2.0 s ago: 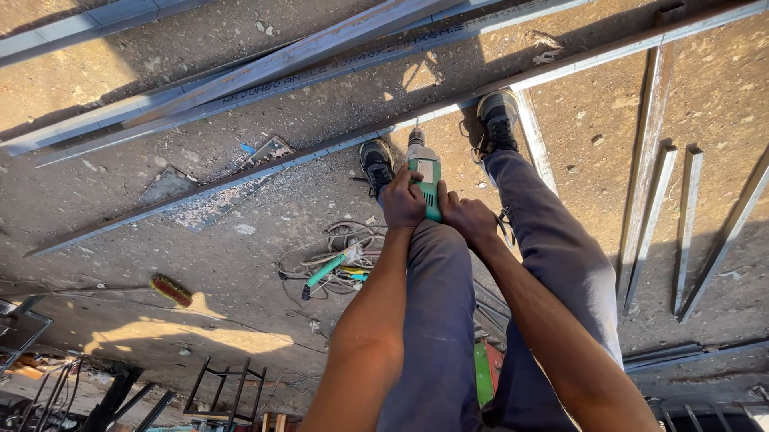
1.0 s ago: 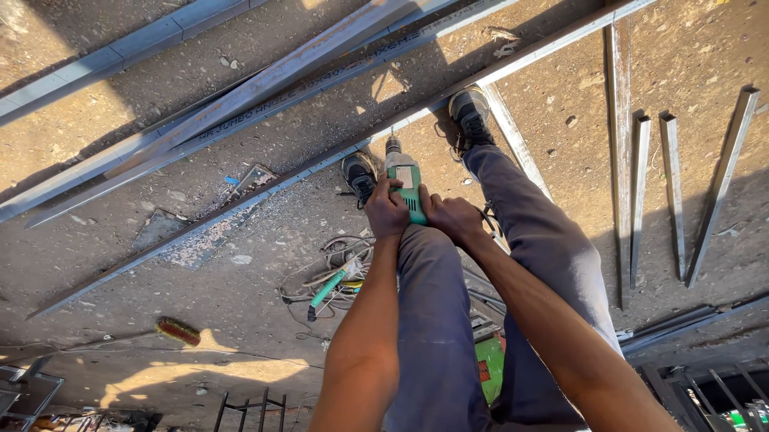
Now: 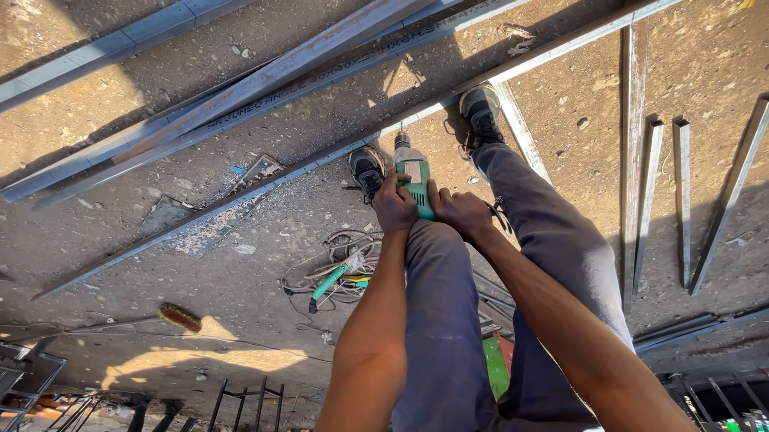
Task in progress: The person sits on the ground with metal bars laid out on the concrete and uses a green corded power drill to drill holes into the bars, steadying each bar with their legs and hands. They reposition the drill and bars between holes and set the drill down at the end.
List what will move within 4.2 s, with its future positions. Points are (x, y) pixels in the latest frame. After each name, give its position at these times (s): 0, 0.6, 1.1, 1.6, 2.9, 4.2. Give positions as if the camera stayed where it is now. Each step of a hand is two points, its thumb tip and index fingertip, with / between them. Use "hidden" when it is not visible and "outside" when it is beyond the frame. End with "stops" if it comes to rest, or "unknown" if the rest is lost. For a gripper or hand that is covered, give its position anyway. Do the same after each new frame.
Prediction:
green corded power drill: (412, 175) (412, 177) (418, 176) (442, 231) (460, 173) (454, 167)
left hand: (395, 186)/(407, 178) (391, 188)/(400, 171) (401, 175)/(403, 170) (450, 210)/(446, 213) (457, 155)/(442, 152) (454, 149)/(442, 146)
right hand: (448, 207)/(432, 178) (448, 205)/(430, 182) (447, 204)/(434, 180) (473, 280)/(469, 238) (489, 218)/(487, 179) (481, 209)/(480, 172)

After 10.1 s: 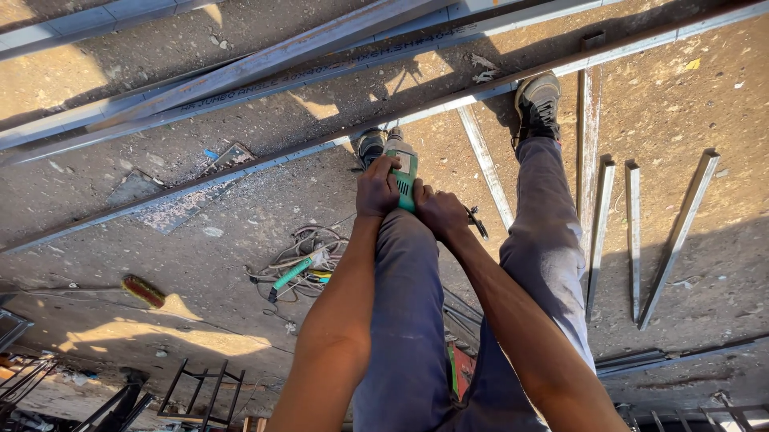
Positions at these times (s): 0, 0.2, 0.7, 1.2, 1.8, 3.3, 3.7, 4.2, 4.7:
green corded power drill: (401, 167) (401, 166) (403, 167) (402, 165) (402, 169) (451, 174) (449, 173) (444, 169) (440, 167)
left hand: (385, 171)/(398, 168) (386, 171)/(399, 168) (385, 170)/(399, 167) (383, 171)/(396, 167) (383, 171)/(396, 168) (451, 162)/(448, 163) (453, 161)/(448, 161) (445, 155)/(448, 156) (438, 153)/(444, 155)
right hand: (425, 207)/(422, 183) (425, 207)/(422, 180) (427, 206)/(422, 183) (426, 203)/(423, 185) (425, 206)/(424, 193) (463, 222)/(473, 192) (458, 216)/(471, 191) (456, 212)/(466, 188) (453, 213)/(461, 188)

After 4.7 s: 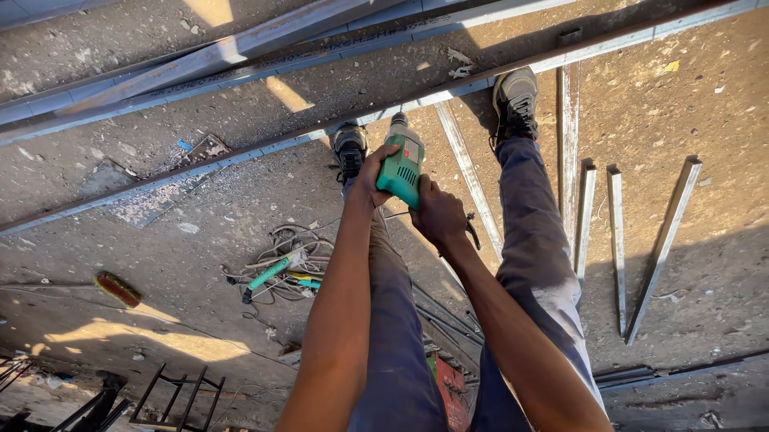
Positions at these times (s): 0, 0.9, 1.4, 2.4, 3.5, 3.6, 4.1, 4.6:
left hand: (401, 146)/(409, 150) (405, 141)/(409, 148) (407, 143)/(412, 148) (405, 143)/(408, 150) (393, 158)/(402, 160) stops

